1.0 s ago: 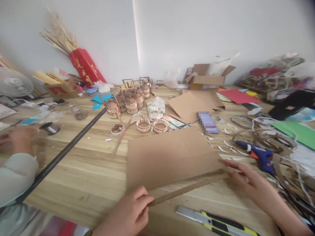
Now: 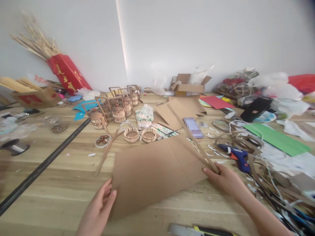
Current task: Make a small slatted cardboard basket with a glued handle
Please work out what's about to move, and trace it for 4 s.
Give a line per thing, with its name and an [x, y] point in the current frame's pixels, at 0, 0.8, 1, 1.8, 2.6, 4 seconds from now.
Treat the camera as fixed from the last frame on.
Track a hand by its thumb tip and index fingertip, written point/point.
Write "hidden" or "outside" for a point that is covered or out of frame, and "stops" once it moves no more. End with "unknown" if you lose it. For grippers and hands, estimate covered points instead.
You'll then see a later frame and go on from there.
large cardboard sheet: [155, 172] hidden hidden hidden [155, 187] [165, 178]
long cardboard strip: [199, 149] [224, 155] [221, 155] [198, 144] [181, 145] [224, 140]
right hand: [204, 167]/[204, 168] [260, 183]/[247, 167] [257, 180]/[245, 166] [238, 173]/[232, 168] [199, 176]/[198, 175] [214, 170]/[209, 169]

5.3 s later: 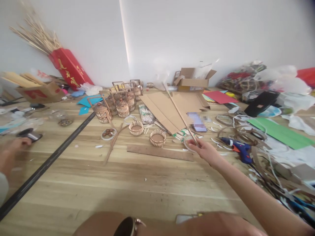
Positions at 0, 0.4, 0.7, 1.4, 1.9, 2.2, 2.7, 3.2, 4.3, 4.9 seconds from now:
long cardboard strip: [179, 113] [159, 140] [164, 137] [166, 134] [169, 126] [170, 132] [169, 152] [167, 177] [152, 144] [159, 146]
round slatted basket: [158, 138] [158, 138] [158, 138] [156, 136] [164, 152] [167, 157] [168, 157] [167, 158] [187, 145] [187, 145]
right hand: [187, 144]/[188, 144] [184, 157]/[181, 152] [184, 152]/[183, 148] [185, 150]/[186, 141] [186, 146]/[189, 139] [188, 147]/[190, 144] unknown

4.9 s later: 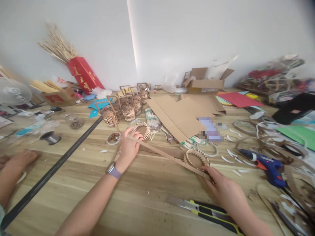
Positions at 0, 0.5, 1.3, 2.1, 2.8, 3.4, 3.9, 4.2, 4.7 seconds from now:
long cardboard strip: [165, 155] [186, 148] [203, 132] [201, 133] [203, 134] [196, 136] [199, 133] [217, 132] [230, 133]
round slatted basket: [141, 132] [170, 159] [174, 163] [174, 163] [174, 163] [174, 163] [176, 164] [172, 164] [167, 163]
curved corrugated strip: [125, 135] [125, 135] [127, 135] [133, 148] [111, 158] stops
short thin cardboard strip: [118, 149] [118, 149] [118, 149] [118, 149] [120, 150] [151, 169] [129, 162] stops
left hand: [141, 138]/[144, 138] [159, 156]/[160, 150] [132, 150]/[132, 148] [146, 165]/[142, 173] [117, 157]/[117, 157] [146, 183]/[152, 176] [174, 178]/[176, 168] [170, 172]/[170, 176] [196, 205]/[199, 204]
right hand: [206, 175]/[199, 171] [214, 170]/[209, 157] [218, 164]/[214, 159] [217, 173]/[214, 172] [219, 177]/[214, 174] [216, 180]/[212, 177] [213, 179]/[207, 176] [222, 178]/[208, 176] [208, 178]/[198, 174]

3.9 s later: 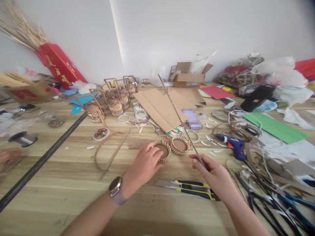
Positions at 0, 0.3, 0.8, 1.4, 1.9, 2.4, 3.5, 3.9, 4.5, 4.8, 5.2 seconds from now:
long cardboard strip: [181, 122] [195, 119] [205, 119] [204, 126] [213, 126] [221, 128] [164, 143] [160, 124] [165, 115] [164, 113] [163, 106]
round slatted basket: [162, 151] [159, 152] [154, 151] stops
left hand: [160, 163]/[162, 155] [157, 159]/[157, 163] [178, 182]/[180, 181] [171, 175]/[173, 175] [163, 174]/[164, 181] [155, 172]/[159, 177] [167, 176]/[165, 182] [162, 174]/[161, 179] [163, 177]/[163, 183] [164, 178]/[165, 184] [165, 180]/[167, 183]
right hand: [192, 159]/[188, 158] [198, 156]/[188, 157] [186, 157]/[179, 155] [179, 164]/[172, 167] [173, 168]/[167, 174] [174, 166]/[169, 172] [168, 169]/[164, 168] [169, 174]/[166, 177] [171, 178]/[170, 181] stops

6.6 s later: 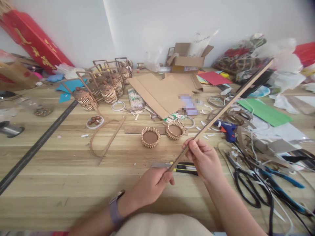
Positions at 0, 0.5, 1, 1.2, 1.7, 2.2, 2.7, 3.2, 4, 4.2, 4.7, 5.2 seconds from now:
long cardboard strip: [219, 115] [235, 116] [208, 110] [226, 102] [222, 87] [194, 72] [187, 68] [175, 67] [165, 68] [162, 67] [148, 68] [142, 69]
left hand: [171, 171]/[172, 186] [160, 156]/[161, 150] [164, 168]/[164, 167] [152, 151]/[153, 144] [153, 146]/[154, 146] [154, 153]/[153, 149] [155, 149]/[153, 150] [154, 147]/[154, 149] [154, 147]/[155, 149] [154, 147]/[155, 149] stops
right hand: [189, 140]/[184, 145] [189, 141]/[185, 144] [183, 143]/[181, 143] [186, 140]/[184, 140] [171, 139]/[173, 141] [158, 142]/[160, 144] [157, 139]/[157, 142] [156, 140]/[156, 143] unknown

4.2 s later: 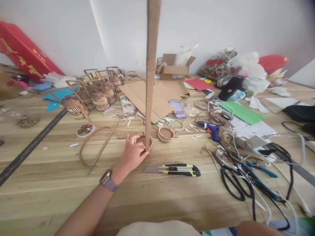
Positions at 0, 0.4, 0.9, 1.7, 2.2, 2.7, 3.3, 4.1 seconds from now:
long cardboard strip: [150, 75] [137, 77] [131, 78] [130, 78] [136, 82] [150, 77] [153, 74] [134, 82]
blue glue gun: [212, 128] [212, 128] [212, 128] [208, 124] [213, 127] [254, 117] [184, 145] [193, 151]

